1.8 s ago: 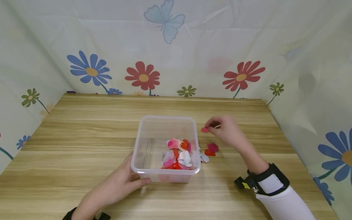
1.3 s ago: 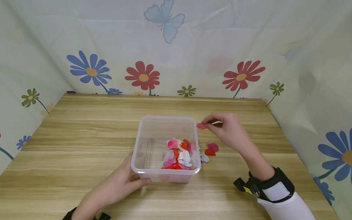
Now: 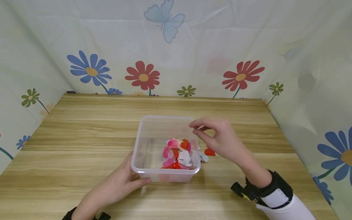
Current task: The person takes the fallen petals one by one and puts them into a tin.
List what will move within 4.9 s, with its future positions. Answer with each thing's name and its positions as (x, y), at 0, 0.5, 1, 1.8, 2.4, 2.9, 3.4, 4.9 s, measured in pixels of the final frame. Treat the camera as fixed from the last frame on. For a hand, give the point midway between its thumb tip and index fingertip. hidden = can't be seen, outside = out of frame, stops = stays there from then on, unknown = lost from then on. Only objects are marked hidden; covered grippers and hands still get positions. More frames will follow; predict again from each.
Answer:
magenta petal: (212, 147) (212, 147) (212, 147) (211, 146) (212, 140) (211, 134) (212, 133) (182, 148)
red petal: (210, 153) (210, 153) (210, 153) (210, 153) (211, 148) (208, 140) (206, 152) hidden
right hand: (194, 131) (204, 134) (208, 142) (213, 145) (214, 139) (212, 134) (211, 135) (186, 143)

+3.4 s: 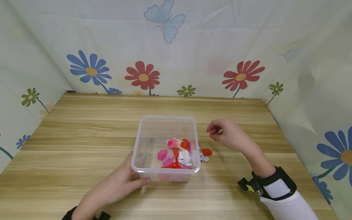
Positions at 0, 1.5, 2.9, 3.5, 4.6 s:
magenta petal: (212, 133) (182, 148) (179, 158) stops
red petal: (206, 152) hidden (206, 152) (205, 149) (195, 132)
right hand: (211, 135) (186, 143) (206, 151) (208, 149) (200, 137)

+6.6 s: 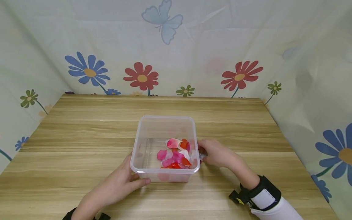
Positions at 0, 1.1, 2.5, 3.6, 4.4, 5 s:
white petal: (202, 156) (205, 145) (172, 144) (160, 151) stops
magenta petal: hidden (201, 149) (201, 149) (201, 149) (204, 150) (202, 136)
right hand: (201, 153) (208, 144) (190, 144) (199, 148) (204, 151) (205, 136)

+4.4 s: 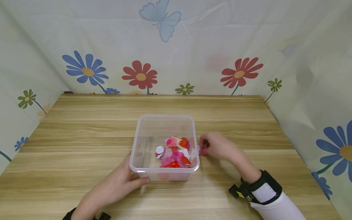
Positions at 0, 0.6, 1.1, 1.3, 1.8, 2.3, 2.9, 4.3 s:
magenta petal: (203, 149) (202, 134) (191, 137) (189, 145) (183, 163) stops
right hand: (204, 149) (204, 134) (196, 137) (193, 142) (196, 135) (200, 137) (196, 145) (206, 143)

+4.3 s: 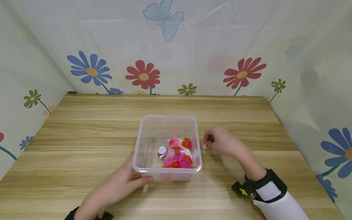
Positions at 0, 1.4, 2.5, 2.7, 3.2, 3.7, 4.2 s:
white petal: (206, 145) (193, 139) (186, 153) stops
right hand: (209, 144) (195, 138) (201, 145) (200, 151) (201, 158) (200, 155) (199, 156)

